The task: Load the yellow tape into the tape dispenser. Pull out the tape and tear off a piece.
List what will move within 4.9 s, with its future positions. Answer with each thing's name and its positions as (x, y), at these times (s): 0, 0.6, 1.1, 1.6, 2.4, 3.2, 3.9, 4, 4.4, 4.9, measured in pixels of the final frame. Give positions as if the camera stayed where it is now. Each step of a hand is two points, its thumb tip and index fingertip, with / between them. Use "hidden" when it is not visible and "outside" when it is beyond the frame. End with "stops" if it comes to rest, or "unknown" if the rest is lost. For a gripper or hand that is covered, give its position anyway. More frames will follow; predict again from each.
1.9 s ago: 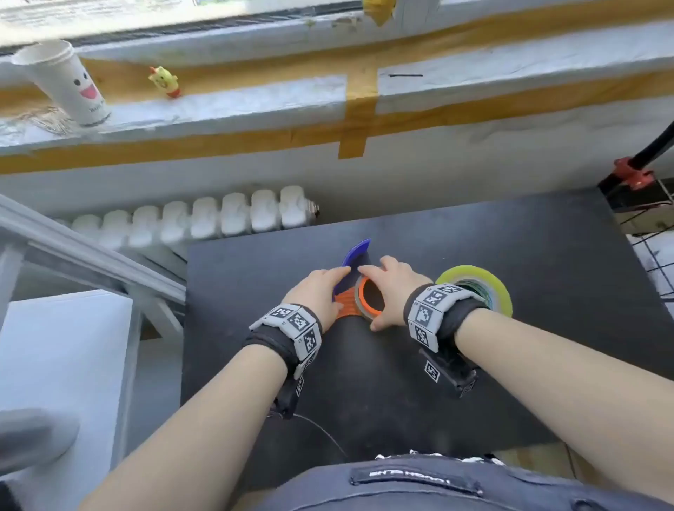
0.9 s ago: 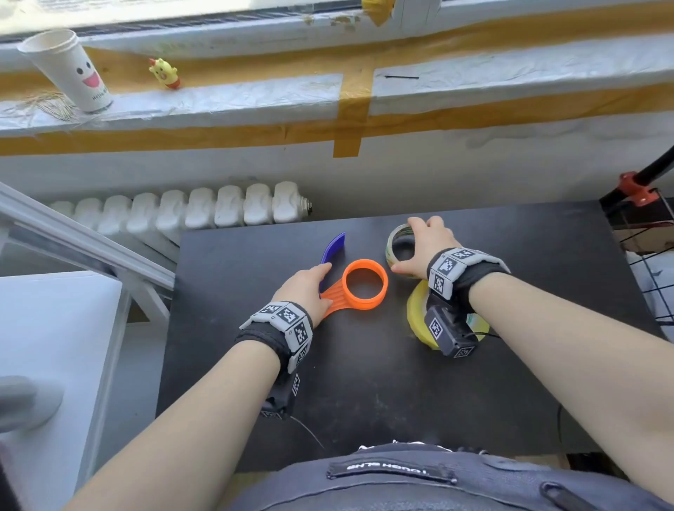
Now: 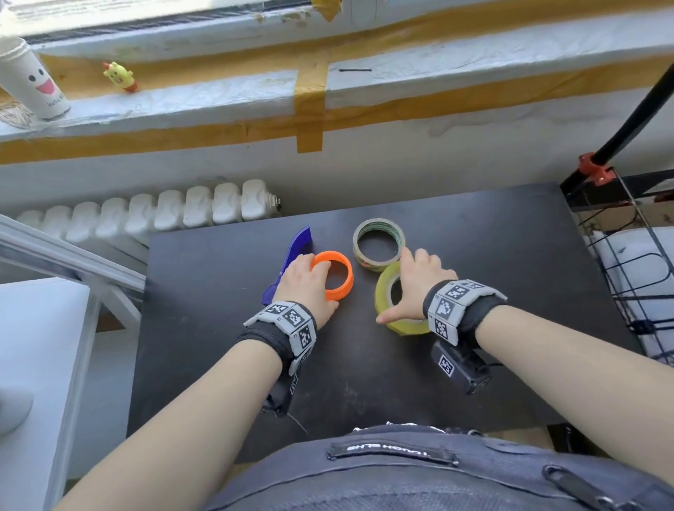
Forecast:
orange and blue tape dispenser: (314, 268) (316, 270) (284, 288) (291, 295) (285, 282) (275, 282) (292, 231) (301, 230) (313, 236) (312, 238)
yellow tape roll: (402, 298) (384, 291) (285, 278) (277, 286) (265, 293) (258, 299) (276, 273) (282, 276) (300, 280) (309, 281)
left hand: (337, 298)/(326, 259) (314, 298)/(302, 249) (283, 303)/(269, 294) (275, 307)/(276, 295) (287, 308)/(277, 291) (261, 298)/(258, 296) (290, 248)/(291, 249) (305, 258)/(302, 251) (321, 271)/(307, 252) (325, 267)/(311, 254)
right hand: (373, 322)/(404, 259) (366, 311)/(387, 254) (293, 306)/(302, 242) (312, 308)/(311, 250) (305, 324)/(293, 255) (295, 337)/(310, 299) (305, 246)/(302, 257) (312, 249)/(308, 258) (322, 255)/(317, 264) (321, 259)/(324, 269)

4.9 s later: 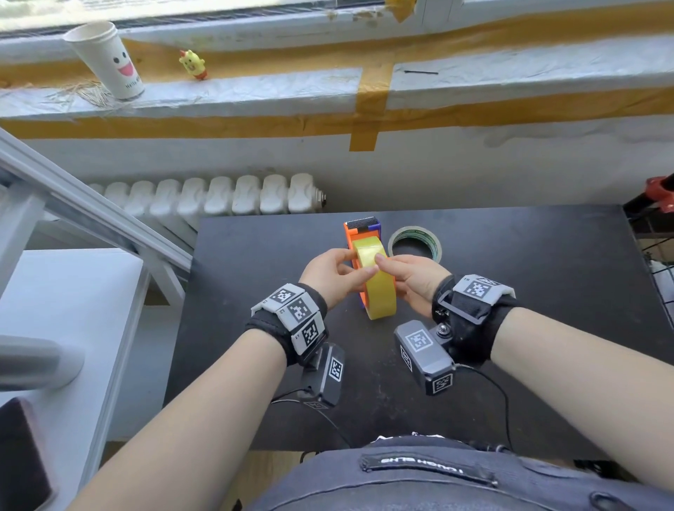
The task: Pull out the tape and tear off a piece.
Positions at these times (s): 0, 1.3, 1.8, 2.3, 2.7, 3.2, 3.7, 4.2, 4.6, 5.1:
orange and blue tape dispenser: (362, 236) (359, 242) (362, 245) (362, 290) (367, 297) (369, 303) (370, 302) (377, 300) (374, 291) (372, 295)
yellow tape roll: (377, 277) (377, 284) (375, 285) (382, 293) (386, 295) (388, 297) (389, 298) (401, 291) (404, 289) (399, 289)
left hand: (375, 266)/(358, 251) (372, 273)/(355, 255) (369, 268)/(354, 256) (375, 274)/(365, 267) (374, 264)/(366, 262) (367, 252)/(357, 267) (366, 250)/(358, 256) (346, 237)/(342, 248) (313, 239)/(311, 253) (313, 258)/(324, 265)
right hand: (370, 258)/(369, 268) (375, 273)/(369, 273) (374, 281)/(364, 272) (379, 285)/(369, 279) (379, 287)/(371, 281) (378, 287)/(372, 283) (381, 290)/(375, 285) (373, 274)/(394, 290) (389, 283)/(397, 282) (378, 277)/(403, 290)

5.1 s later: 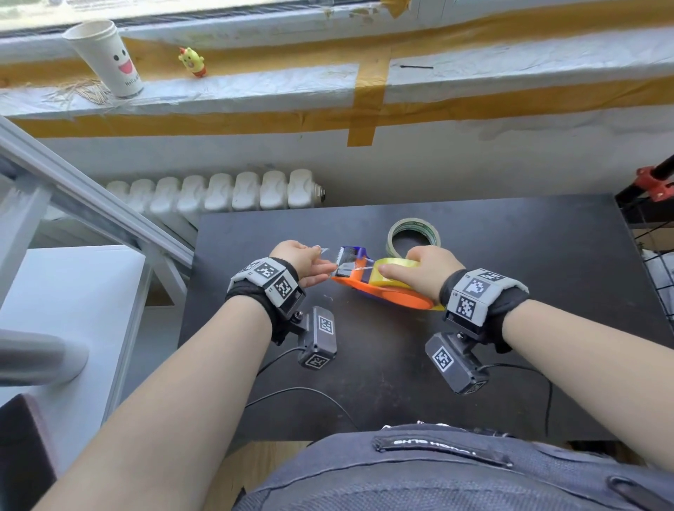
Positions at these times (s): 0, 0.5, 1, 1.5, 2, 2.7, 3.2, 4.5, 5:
orange and blue tape dispenser: (374, 284) (367, 290) (360, 292) (358, 292) (361, 289) (354, 296) (351, 297) stops
yellow tape roll: (400, 277) (394, 283) (388, 287) (380, 281) (382, 278) (373, 283) (371, 284) stops
left hand: (315, 249)/(326, 257) (353, 263)/(328, 265) (342, 268)/(326, 268) (343, 284)/(330, 262) (346, 274)/(338, 254) (330, 287)/(325, 292) (316, 281)/(313, 290) (331, 293)/(328, 287) (333, 298)/(330, 288)
right hand: (380, 266)/(404, 278) (375, 270)/(396, 271) (365, 284)/(392, 287) (356, 276)/(387, 282) (358, 272)/(389, 279) (350, 277)/(381, 277) (349, 278)/(381, 278) (342, 279)/(375, 278) (344, 278)/(375, 278)

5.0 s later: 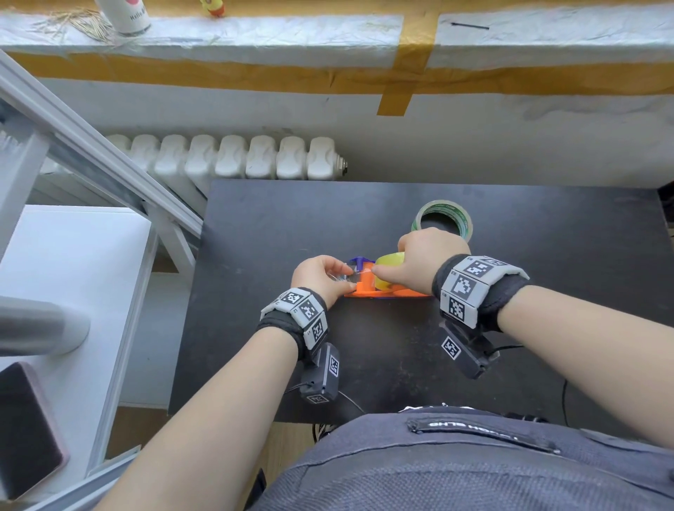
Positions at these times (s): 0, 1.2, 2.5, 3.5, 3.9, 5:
orange and blue tape dispenser: (374, 283) (373, 284) (414, 264) (405, 264) (408, 234) (409, 276)
yellow tape roll: (395, 270) (395, 270) (445, 275) (436, 281) (436, 262) (476, 306)
left hand: (354, 281)/(350, 271) (331, 274)/(323, 261) (369, 272)/(364, 276) (354, 246)/(355, 259) (348, 235)/(337, 216) (336, 244)/(332, 224)
right hand: (373, 262)/(405, 264) (373, 263)/(404, 263) (422, 315)/(448, 297) (447, 244)/(430, 234) (454, 241)/(433, 220) (405, 283)/(429, 279)

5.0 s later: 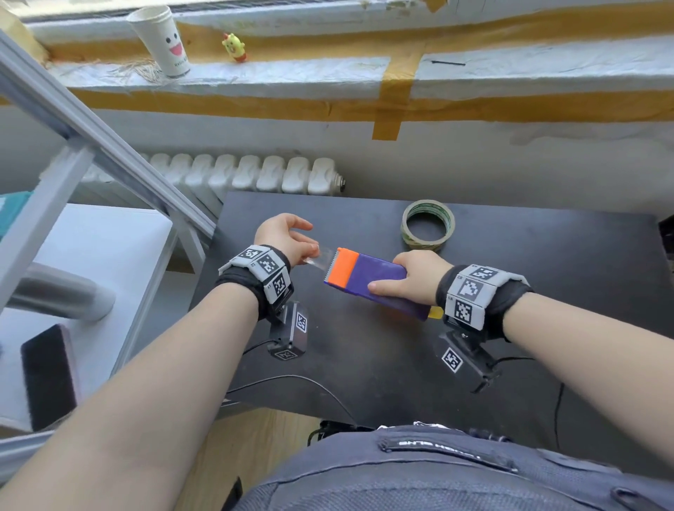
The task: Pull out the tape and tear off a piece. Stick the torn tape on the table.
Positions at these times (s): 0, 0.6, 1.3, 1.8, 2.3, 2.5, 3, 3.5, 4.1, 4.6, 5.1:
orange and blue tape dispenser: (374, 279) (372, 274) (339, 283) (334, 285) (337, 281) (348, 281) (391, 284) (355, 246) (321, 238) (325, 230) (332, 219)
yellow tape roll: (434, 312) hidden hidden hidden hidden hidden (432, 265) (379, 267) (344, 245) (351, 244) (364, 219)
piece of clear tape: hidden hidden hidden hidden hidden (309, 242) (364, 248) (306, 243) (285, 260) (298, 256) (355, 260)
left hand: (312, 247)/(311, 229) (310, 249)/(307, 236) (299, 264)/(297, 256) (300, 271)/(294, 268) (280, 226)/(271, 220) (299, 228)/(294, 222) (351, 233)/(351, 227) (293, 226)/(292, 223) (266, 243)/(264, 242) (285, 242)/(284, 233) (351, 252)/(354, 237)
right hand: (367, 284)/(395, 285) (363, 275)/(395, 279) (333, 284)/(364, 289) (331, 285)/(358, 292) (330, 280)/(361, 284) (341, 287)/(371, 276) (385, 292)/(413, 285) (345, 223)/(368, 230) (301, 216)/(327, 218) (317, 199)/(331, 186) (355, 253)/(365, 253)

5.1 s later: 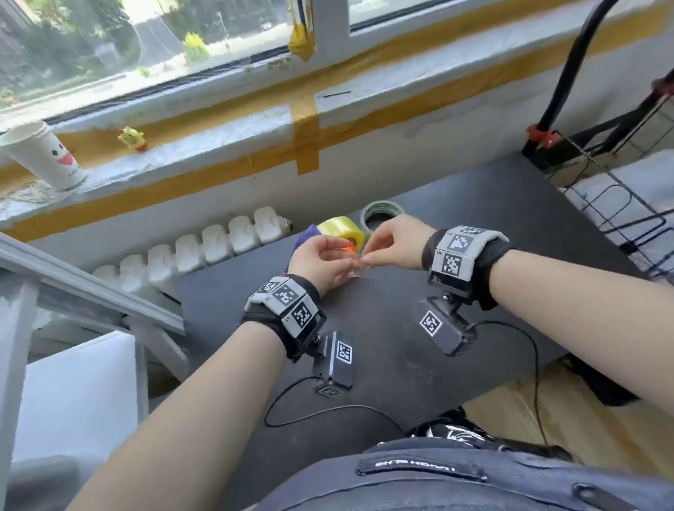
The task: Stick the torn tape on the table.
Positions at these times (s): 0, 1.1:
piece of clear tape: (359, 268) (404, 230)
left hand: (350, 263)/(350, 248) (395, 245)/(387, 228)
right hand: (359, 260)/(363, 259) (403, 221)/(421, 225)

